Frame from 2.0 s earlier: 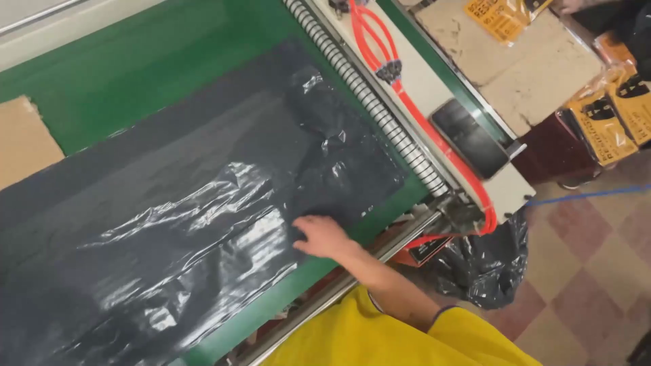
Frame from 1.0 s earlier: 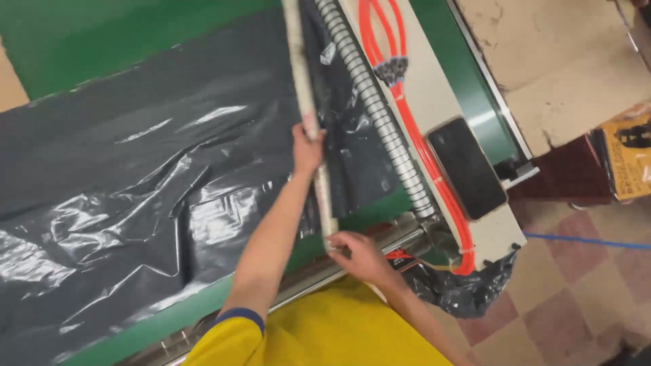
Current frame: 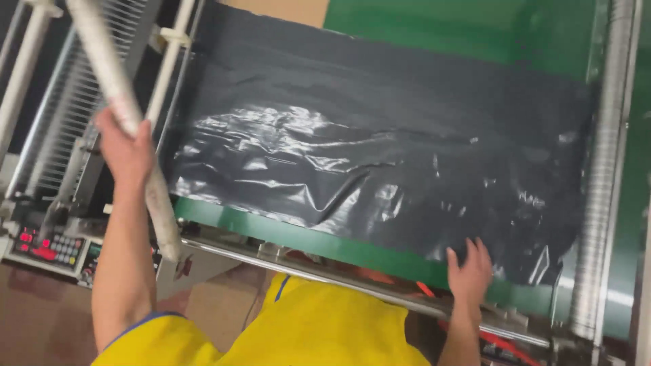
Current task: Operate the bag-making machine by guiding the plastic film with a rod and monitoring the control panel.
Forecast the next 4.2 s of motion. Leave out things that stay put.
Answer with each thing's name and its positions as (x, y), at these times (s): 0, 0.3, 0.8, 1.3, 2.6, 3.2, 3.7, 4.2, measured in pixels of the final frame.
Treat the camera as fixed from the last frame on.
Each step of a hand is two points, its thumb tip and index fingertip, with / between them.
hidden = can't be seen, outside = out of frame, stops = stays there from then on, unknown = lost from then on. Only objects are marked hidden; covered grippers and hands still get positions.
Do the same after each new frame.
long white rod: (122, 107) (255, 96) (510, 158) (218, 122) (361, 144) (231, 138) (134, 103) (323, 115)
black plastic bag: hidden (265, 111) (368, 139) (343, 142) (400, 169) stops
left hand: (148, 122)/(119, 109) (270, 117)/(254, 104) (512, 174)/(499, 165) (230, 142)/(213, 131) (366, 161)/(353, 154) (241, 152)/(231, 146) (154, 120)/(129, 107) (331, 140)/(316, 125)
right hand: (451, 252)/(469, 241) (467, 278)/(473, 270) (465, 290)/(464, 280) (437, 247)/(455, 237) (413, 294)/(416, 279) (322, 261)/(323, 243) (344, 268)/(345, 251) (398, 295)/(399, 277)

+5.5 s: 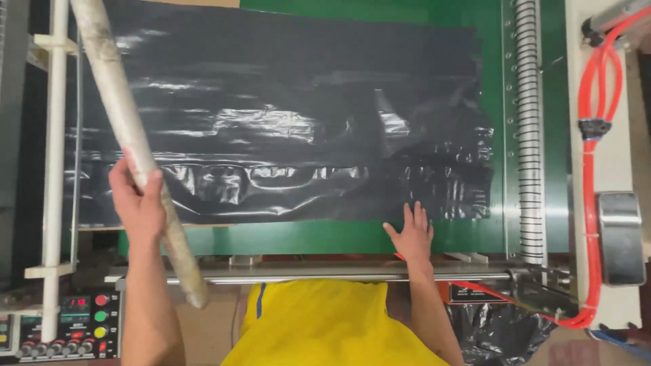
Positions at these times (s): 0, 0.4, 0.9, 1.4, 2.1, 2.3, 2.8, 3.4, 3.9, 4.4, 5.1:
long white rod: (132, 142) (103, 150) (77, 146) (263, 99) (326, 99) (195, 102) (83, 122) (419, 118) (224, 114) (31, 144) (432, 120)
black plastic bag: hidden hidden hidden (246, 120) (341, 126) (341, 126) (341, 126) hidden hidden hidden hidden
black plastic bag: hidden hidden hidden hidden hidden hidden (147, 122) (258, 127) (294, 147) (294, 147) hidden
black plastic bag: hidden hidden hidden hidden hidden hidden hidden hidden hidden (104, 126) (261, 126)
left hand: (156, 173)/(130, 159) (128, 179)/(103, 165) (106, 173)/(69, 158) (283, 117)/(262, 105) (336, 117)/(321, 107) (216, 127)/(191, 115) (114, 132)/(79, 126) (431, 133)/(415, 128) (242, 132)/(224, 122) (63, 155)/(33, 151) (443, 135)/(427, 129)
right hand: (387, 224)/(408, 204) (391, 231)/(409, 213) (399, 235)/(409, 224) (375, 260)/(374, 252) (375, 266)/(372, 258) (366, 260)/(368, 257) (336, 259)/(344, 260) (379, 269)/(385, 270) (364, 270)/(371, 269) (340, 277)/(344, 272) (390, 268)/(397, 269)

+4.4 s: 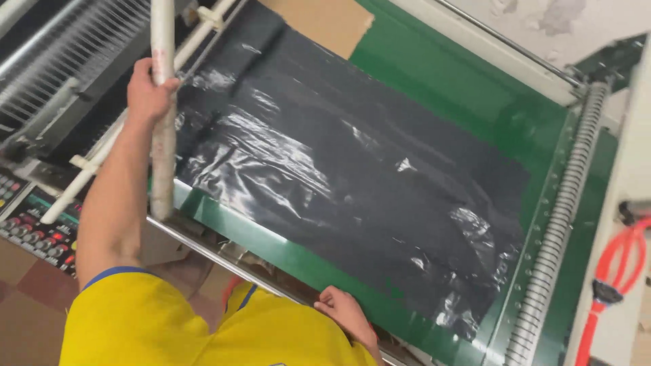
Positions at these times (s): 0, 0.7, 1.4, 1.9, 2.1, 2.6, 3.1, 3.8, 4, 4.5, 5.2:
long white rod: (163, 61) (463, 218) (225, 78) (216, 84) (358, 141) (466, 211) (203, 70) (350, 146) (446, 209) (396, 169) (191, 70)
black plastic bag: (219, 76) (322, 143) (334, 172) (334, 172) (334, 172) hidden hidden hidden hidden hidden hidden
black plastic bag: hidden hidden hidden (256, 119) (296, 120) (330, 158) (327, 164) (327, 164) hidden hidden hidden
black plastic bag: hidden hidden hidden hidden hidden hidden hidden (312, 142) (396, 168) (364, 161) (364, 161)
left hand: (177, 80)/(160, 66) (468, 235)/(455, 224) (233, 106)/(222, 88) (230, 103)/(212, 87) (355, 157)/(347, 145) (463, 219)/(456, 208) (211, 95)/(196, 72) (351, 164)/(344, 148) (444, 228)/(436, 206) (390, 191)/(385, 174) (198, 97)/(186, 76)
right hand: (315, 304)/(320, 303) (364, 324)/(369, 330) (313, 298)/(319, 297) (315, 306)/(320, 306) (338, 318)/(342, 317) (373, 326)/(370, 326) (330, 267)/(336, 256) (334, 325)/(344, 312) (357, 337)/(364, 327) (335, 325)/(340, 320) (286, 285)/(291, 273)

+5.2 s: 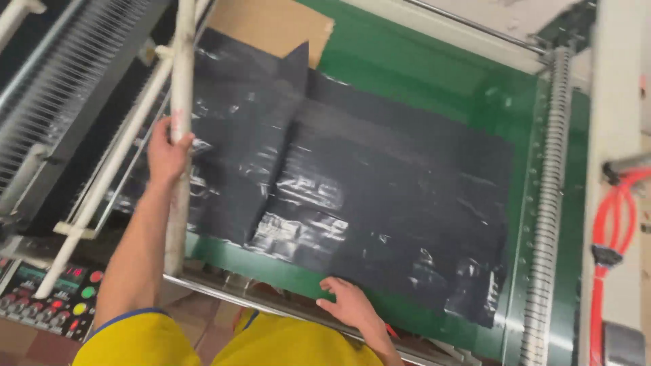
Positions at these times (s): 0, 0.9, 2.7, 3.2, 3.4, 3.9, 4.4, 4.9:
long white rod: (182, 114) (421, 172) (329, 143) (378, 168) (397, 177) (439, 197) (315, 146) (120, 116)
black plastic bag: (224, 137) (317, 170) hidden hidden hidden hidden hidden hidden
black plastic bag: hidden hidden (370, 186) (324, 174) (324, 174) hidden hidden hidden
black plastic bag: hidden hidden hidden hidden (280, 138) (352, 174) (343, 177) (343, 177)
left hand: (195, 139)/(178, 121) (416, 198)/(410, 178) (323, 168)/(316, 153) unknown
right hand: (319, 302)/(320, 288) (378, 333)/(385, 335) (403, 309)/(423, 294) (325, 272)/(337, 261) (326, 298)/(336, 280) (381, 330)/(386, 323) (380, 297)/(397, 278) (385, 287)/(400, 284)

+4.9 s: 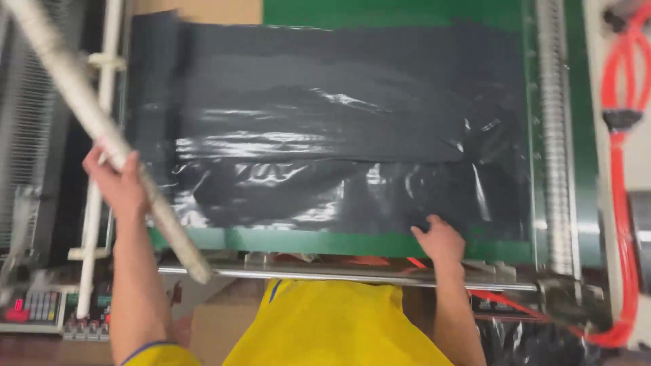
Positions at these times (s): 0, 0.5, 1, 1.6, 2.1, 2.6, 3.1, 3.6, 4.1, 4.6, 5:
long white rod: (102, 132) (382, 110) (415, 102) (125, 148) (278, 126) (385, 150) (275, 157) (195, 132) (146, 115) (465, 116) (344, 106)
black plastic bag: (155, 102) (274, 139) outside stops
black plastic bag: hidden hidden hidden hidden hidden hidden hidden hidden (214, 122) (296, 134) (302, 136)
left hand: (136, 153)/(107, 145) (375, 123)/(378, 115) (414, 122)/(400, 107) (147, 156)/(117, 151) (292, 147)/(271, 132) (385, 171)/(373, 155) (281, 169)/(269, 161) (208, 151)/(192, 140) (169, 131)/(147, 124) (470, 124)/(455, 117) (347, 126)/(336, 113)
right hand: (414, 229)/(429, 222) (431, 270)/(437, 261) (450, 240)/(463, 225) (391, 218)/(400, 207) (386, 267)/(387, 257) (398, 270)/(404, 268) (370, 259)/(374, 256) (329, 264)/(335, 264) (376, 273)/(381, 271) (427, 279)/(426, 279) (427, 246)/(441, 223)

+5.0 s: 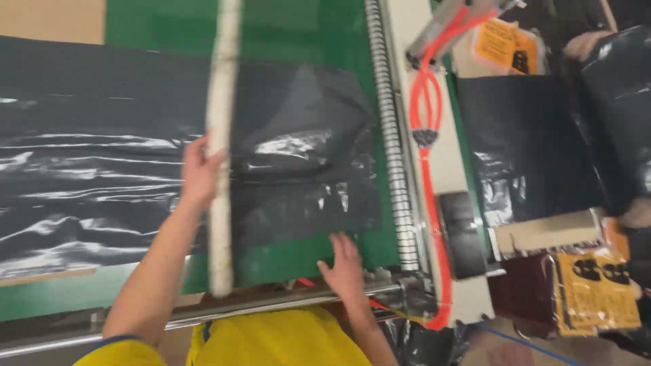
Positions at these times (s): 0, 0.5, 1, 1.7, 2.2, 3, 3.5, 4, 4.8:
long white rod: (218, 132) outside outside outside (339, 130) outside (31, 158) (313, 132) outside
black plastic bag: hidden hidden hidden (36, 183) (185, 163) (139, 165) (139, 165) hidden hidden
black plastic bag: hidden hidden hidden hidden hidden hidden (8, 172) (163, 156) (176, 168)
left hand: (224, 153)/(210, 140) outside outside outside (342, 142)/(329, 134) outside (54, 176)/(14, 169) (317, 148)/(307, 138) outside
right hand: (321, 262)/(332, 237) (323, 236)/(341, 219) (257, 271)/(257, 243) (274, 281)/(278, 270) (300, 286)/(301, 278) (324, 243)/(337, 231) (232, 287)/(233, 277) (312, 287)/(313, 280) (256, 269)/(261, 253)

